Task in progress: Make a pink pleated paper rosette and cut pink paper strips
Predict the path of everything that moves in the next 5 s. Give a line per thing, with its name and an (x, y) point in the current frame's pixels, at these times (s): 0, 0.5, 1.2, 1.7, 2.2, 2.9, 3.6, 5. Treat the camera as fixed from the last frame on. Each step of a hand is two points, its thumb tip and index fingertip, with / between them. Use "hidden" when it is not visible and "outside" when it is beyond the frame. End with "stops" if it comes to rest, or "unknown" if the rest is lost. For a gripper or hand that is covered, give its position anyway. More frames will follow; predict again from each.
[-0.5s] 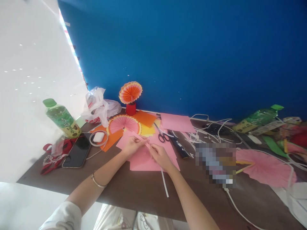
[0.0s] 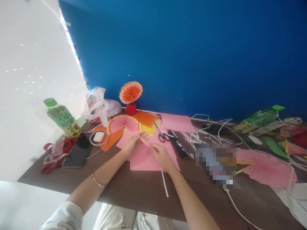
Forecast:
narrow folded pink paper strip: (145, 142) (142, 140) (150, 136) (148, 143) (148, 145) (143, 145) stops
left hand: (140, 133)/(145, 134) (131, 126)/(137, 126) (146, 140)/(145, 146) (145, 143)/(144, 145) (143, 146)/(144, 147) (137, 143)/(138, 145) (137, 142)/(138, 143) (138, 142)/(135, 144)
right hand: (149, 146)/(150, 152) (149, 146)/(150, 154) (157, 143)/(154, 137) (153, 147)/(149, 148) (150, 148)/(150, 149) (148, 146)/(148, 149) (145, 145)/(147, 146) (145, 144)/(149, 148)

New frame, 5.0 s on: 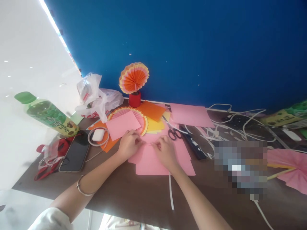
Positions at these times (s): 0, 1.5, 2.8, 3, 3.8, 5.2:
narrow folded pink paper strip: (148, 142) (153, 143) (157, 144) stops
left hand: (144, 141)/(140, 143) (155, 159)/(152, 143) (155, 158)/(153, 143) (154, 157)/(152, 143) (155, 157)/(154, 142) (150, 153)/(151, 143)
right hand: (153, 143)/(157, 147) (156, 141)/(160, 147) (162, 141)/(165, 147) (163, 141)/(167, 147) (163, 141)/(166, 146) (158, 145)/(162, 146)

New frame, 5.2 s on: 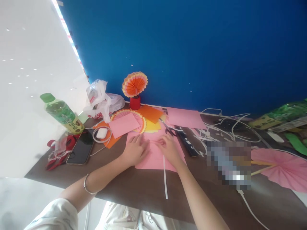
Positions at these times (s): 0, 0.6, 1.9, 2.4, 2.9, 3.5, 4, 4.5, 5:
narrow folded pink paper strip: (153, 142) (151, 143) (147, 132) (147, 139) (148, 143) (152, 146) stops
white tape backing strip: (165, 178) (165, 178) (165, 178) (158, 154) hidden hidden hidden hidden hidden
white tape backing strip: (98, 151) (98, 151) (98, 151) (98, 151) (98, 151) (98, 151) (98, 151) (109, 152) (122, 154)
white tape roll: (102, 134) (102, 134) (102, 134) (102, 134) (102, 134) (102, 133) (97, 126) (100, 131) (99, 131)
left hand: (147, 149)/(149, 141) (144, 143)/(146, 142) (139, 133)/(136, 132) (141, 138)/(140, 137) (144, 141)/(143, 141) (111, 136)/(108, 139) (102, 129)/(100, 130) (102, 143)/(103, 143) (119, 144)/(119, 143)
right hand: (155, 142)/(158, 143) (156, 144)/(155, 142) (164, 143)/(164, 142) (169, 138)/(171, 137) (156, 145)/(154, 140) (158, 145)/(155, 144) (158, 144)/(155, 140) (159, 144)/(155, 141) (155, 145)/(152, 144)

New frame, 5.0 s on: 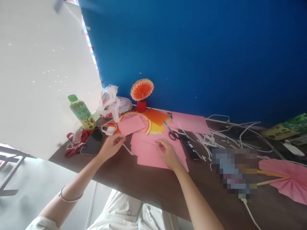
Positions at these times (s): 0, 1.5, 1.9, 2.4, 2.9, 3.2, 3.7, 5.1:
narrow folded pink paper strip: (153, 144) (153, 144) (156, 146) (156, 146) (156, 146) (154, 145) (157, 136) (151, 139)
white tape backing strip: (127, 149) (102, 121) (97, 126) stops
white tape roll: (109, 128) (108, 128) (134, 138) (138, 142) (113, 133) stops
left hand: (125, 140)/(126, 140) (105, 133)/(107, 130) (128, 147)/(133, 148) (132, 151)/(135, 151) (121, 142)/(125, 137) (146, 142)/(141, 139) (150, 135)/(148, 135) (152, 141)/(155, 139)
right hand: (157, 144)/(155, 144) (157, 144)/(155, 145) (147, 151)/(143, 144) (145, 155)/(141, 156) (168, 136)/(169, 137) (168, 137)/(171, 136) (170, 136)/(171, 136) (154, 142)/(154, 144)

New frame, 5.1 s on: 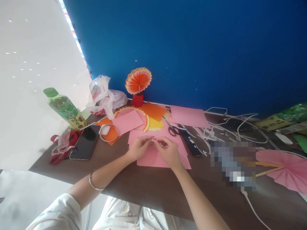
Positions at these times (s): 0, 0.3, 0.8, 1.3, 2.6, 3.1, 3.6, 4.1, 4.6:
left hand: (153, 140)/(155, 138) (154, 140)/(156, 139) (151, 139)/(153, 137) (152, 140)/(154, 138) (152, 136)/(153, 136) (152, 137)/(154, 137) (152, 136)/(157, 137) (151, 136)/(151, 134) (148, 132)/(154, 135)
right hand: (154, 141)/(155, 143) (154, 141)/(155, 143) (155, 141)/(157, 142) (156, 140)/(157, 143) (157, 139)/(157, 141) (157, 139)/(157, 140) (159, 138)/(160, 141) (160, 139)/(163, 137) (156, 144)/(158, 152)

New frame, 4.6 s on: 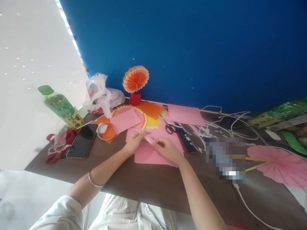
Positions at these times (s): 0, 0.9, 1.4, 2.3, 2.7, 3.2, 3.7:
narrow folded pink paper strip: (149, 139) (149, 134) (153, 131) stops
white tape roll: (106, 131) (106, 131) (106, 131) (154, 136) (153, 138) (151, 137) (155, 139)
left hand: (146, 130)/(152, 133) (137, 123)/(146, 126) (134, 127)/(135, 122) (147, 142)/(150, 138) (148, 144)/(151, 136) (145, 135)/(147, 131) (151, 148)/(151, 141)
right hand: (153, 141)/(156, 149) (157, 137)/(156, 138) (163, 134)/(162, 133) (161, 137)/(161, 129) (160, 137)/(157, 132) (157, 139)/(156, 135) (161, 134)/(159, 132)

